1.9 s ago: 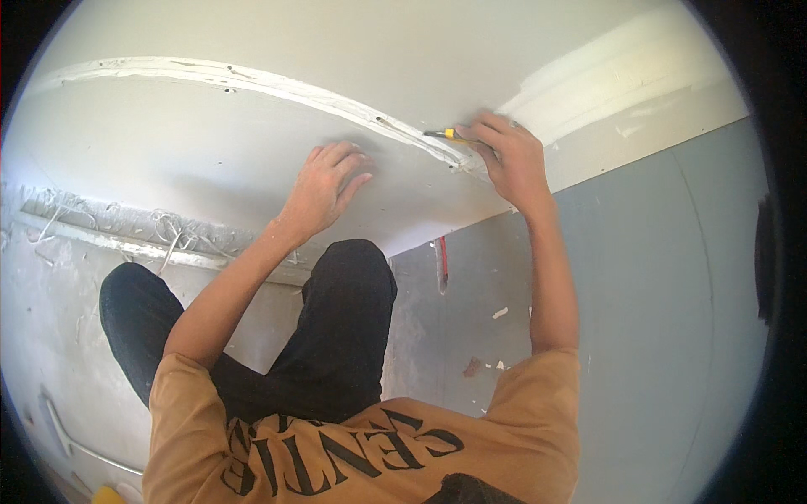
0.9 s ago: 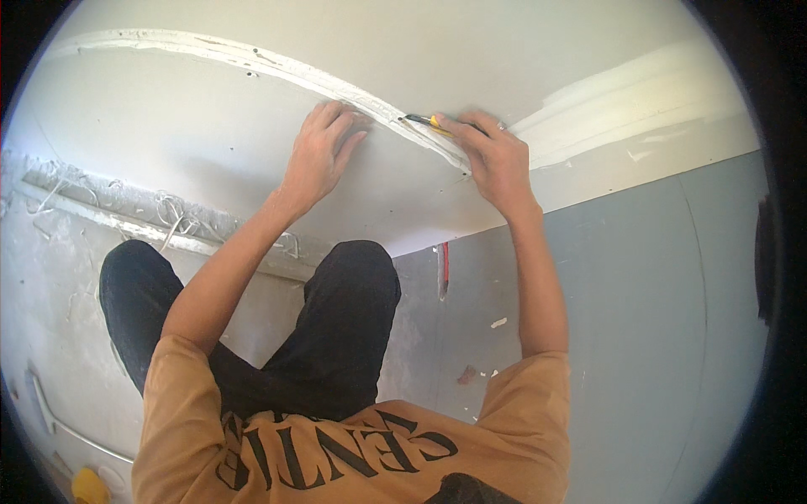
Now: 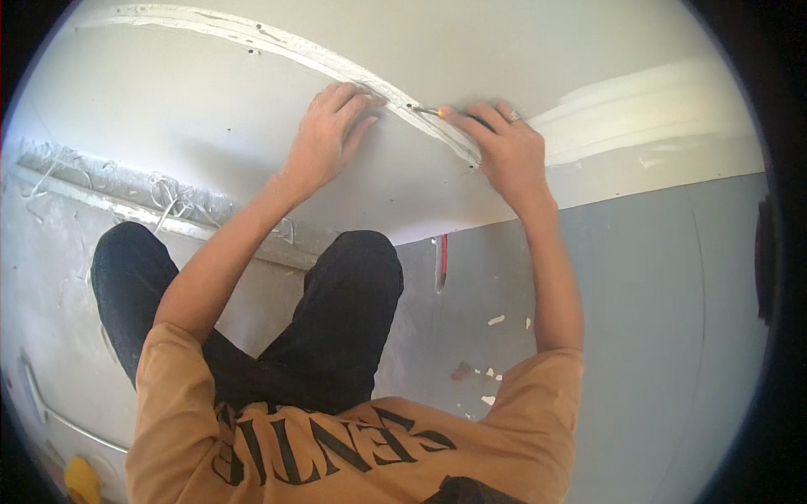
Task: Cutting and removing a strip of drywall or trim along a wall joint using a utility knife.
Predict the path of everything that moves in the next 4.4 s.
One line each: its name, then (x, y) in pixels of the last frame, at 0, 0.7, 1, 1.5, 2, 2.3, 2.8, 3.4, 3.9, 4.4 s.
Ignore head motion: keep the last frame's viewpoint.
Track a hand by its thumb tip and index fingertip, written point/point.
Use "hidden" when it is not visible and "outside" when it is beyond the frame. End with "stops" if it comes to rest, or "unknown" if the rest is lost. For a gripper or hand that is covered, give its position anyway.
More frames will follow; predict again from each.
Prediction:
yellow and black utility knife: (450, 115) (455, 118) (457, 120) (476, 138) (465, 124) (463, 122) (483, 146) (476, 133) (495, 149) (522, 180)
left hand: (372, 122)/(381, 101) (378, 125)/(386, 101) (374, 123)/(383, 100) (381, 126)/(402, 106) (389, 135)/(424, 114) (395, 131)/(439, 117) (398, 132)/(421, 106) (392, 130)/(418, 101) (382, 135)/(410, 106) (379, 133)/(402, 104)
right hand: (482, 135)/(448, 112) (480, 134)/(456, 112) (484, 135)/(454, 112) (500, 153)/(475, 132) (495, 138)/(468, 122) (494, 135)/(465, 119) (506, 155)/(483, 141) (508, 149)/(476, 131) (523, 162)/(493, 143) (544, 197)/(522, 179)

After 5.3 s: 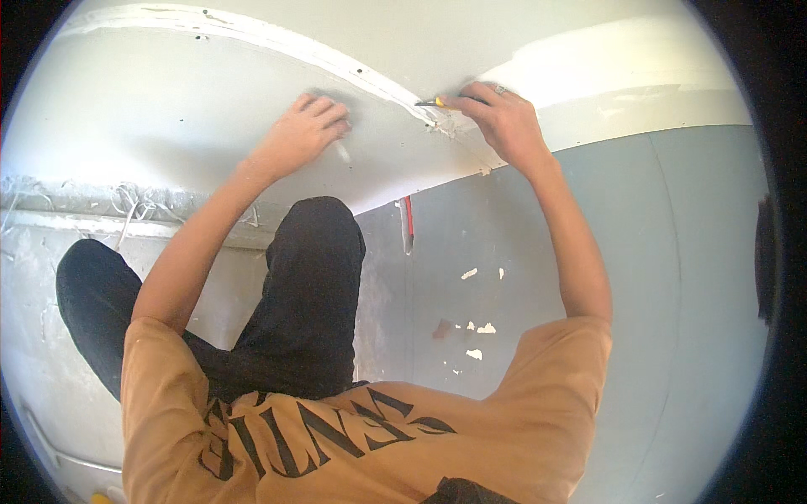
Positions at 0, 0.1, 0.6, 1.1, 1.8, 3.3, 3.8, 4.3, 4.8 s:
yellow and black utility knife: (448, 103) (449, 102) (447, 104) (460, 117) (462, 116) (472, 118) (460, 122) (465, 122) (443, 113)
left hand: (331, 137)/(342, 126) (326, 135)/(335, 125) (342, 129)/(346, 117) (340, 126)/(344, 113) (329, 129)/(332, 112) (321, 127)/(321, 105) (319, 127)/(320, 108) (324, 121)/(324, 102) (312, 129)/(319, 108)
right hand: (473, 111)/(447, 99) (473, 112)/(448, 98) (475, 113)/(446, 100) (484, 128)/(462, 112) (484, 124)/(464, 111) (492, 124)/(472, 112) (482, 128)/(464, 115) (491, 125)/(466, 113) (456, 128)/(442, 101)

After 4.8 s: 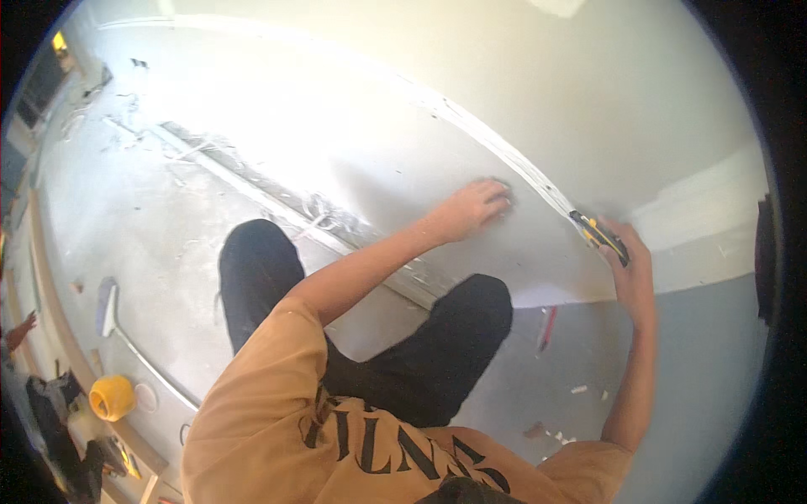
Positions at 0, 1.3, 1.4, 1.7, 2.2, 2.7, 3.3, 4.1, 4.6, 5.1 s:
yellow and black utility knife: (600, 236) (319, 121) (314, 113) (279, 70) (284, 66) (296, 71) (283, 65) (288, 64) (294, 67) (302, 71)
left hand: (500, 220)/(508, 204) (277, 87)/(280, 76) (280, 85)/(283, 73) (281, 66)/(267, 54) (286, 67)/(274, 54) (300, 72)/(284, 56) (284, 66)/(266, 53) (288, 65)/(274, 53) (295, 68)/(279, 54) (304, 72)/(288, 58)
right hand: (607, 251)/(602, 224) (322, 136)/(323, 127) (313, 123)/(314, 116) (279, 79)/(283, 73) (284, 75)/(285, 68) (297, 82)/(297, 76) (285, 75)/(286, 67) (288, 73)/(290, 68) (294, 77)/(297, 70) (304, 82)/(307, 74)

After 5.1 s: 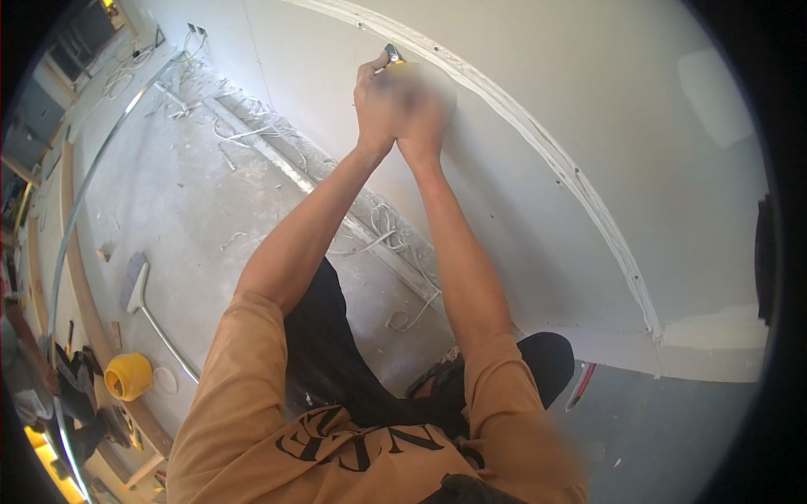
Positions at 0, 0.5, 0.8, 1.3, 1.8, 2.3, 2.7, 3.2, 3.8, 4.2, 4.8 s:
yellow and black utility knife: (402, 74) (440, 92) (460, 130) (412, 34) (393, 21) (397, 18) (410, 25) (398, 20) (395, 16) (400, 15) (400, 10)
left hand: (406, 77)/(386, 55) (440, 94)/(423, 71) (380, 35)/(379, 49) (388, 45)/(385, 45) (338, 37)/(337, 29) (360, 28)/(375, 12) (370, 33)/(374, 15) (375, 40)/(370, 36) (359, 37)/(353, 30) (346, 32)/(341, 23) (374, 35)/(372, 23)
right hand: (404, 89)/(407, 80) (441, 107)/(440, 97) (455, 135)/(450, 126) (429, 52)/(417, 26) (408, 31)/(394, 15) (406, 25)/(393, 12) (425, 30)/(404, 19) (413, 22)/(395, 13) (407, 20)/(392, 9) (412, 19)/(394, 11) (413, 15)/(395, 6)

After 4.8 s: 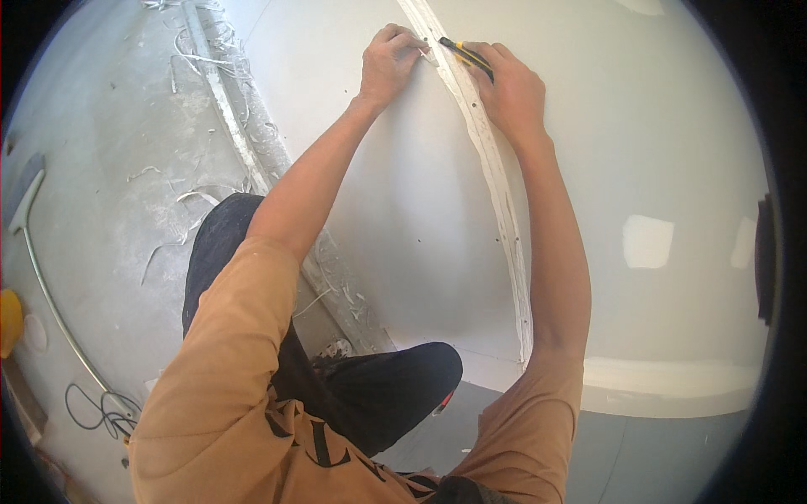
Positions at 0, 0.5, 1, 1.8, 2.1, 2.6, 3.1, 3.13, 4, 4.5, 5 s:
yellow and black utility knife: (469, 57) (459, 56) (457, 51) (459, 58) (463, 74) (503, 120) (467, 86) (468, 85) (407, 98) (410, 100) (415, 110)
left hand: (419, 50)/(427, 41) (414, 48)/(433, 34) (409, 53)/(431, 38) (414, 56)/(435, 42) (420, 64)/(441, 57) (428, 107)/(446, 84) (422, 104)/(420, 83) (418, 98)/(416, 78) (413, 94)/(407, 81) (420, 97)/(410, 75) (424, 108)/(415, 85)
right hand: (475, 68)/(468, 51) (467, 64)/(460, 50) (466, 61)/(456, 47) (469, 66)/(460, 53) (472, 84)/(464, 69) (499, 128)/(502, 107) (479, 95)/(470, 80) (478, 94)/(469, 79) (400, 111)/(405, 103) (405, 111)/(411, 101) (408, 120)/(411, 110)

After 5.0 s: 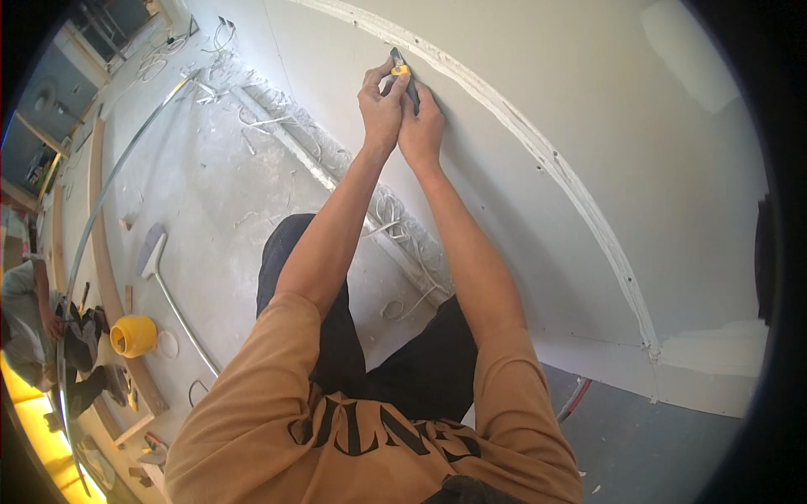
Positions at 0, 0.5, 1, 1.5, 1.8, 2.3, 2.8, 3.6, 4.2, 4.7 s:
yellow and black utility knife: (406, 81) (418, 90) (434, 103) (453, 121) (465, 130) (494, 158) (490, 170) (400, 110) (403, 83) (419, 94)
left hand: (407, 74)/(394, 60) (419, 85)/(409, 67) (434, 98)/(424, 80) (454, 116)/(442, 96) (466, 126)/(455, 105) (502, 157)/(494, 137) (448, 95)/(455, 83) (301, 97)/(294, 86) (401, 83)/(394, 66) (414, 93)/(409, 75)
right hand: (403, 93)/(407, 82) (415, 102)/(419, 92) (431, 115)/(438, 106) (451, 133)/(457, 123) (461, 144)/(466, 135) (493, 172)/(500, 159) (489, 182)/(487, 172) (432, 146)/(432, 137) (405, 95)/(412, 84) (420, 107)/(423, 97)

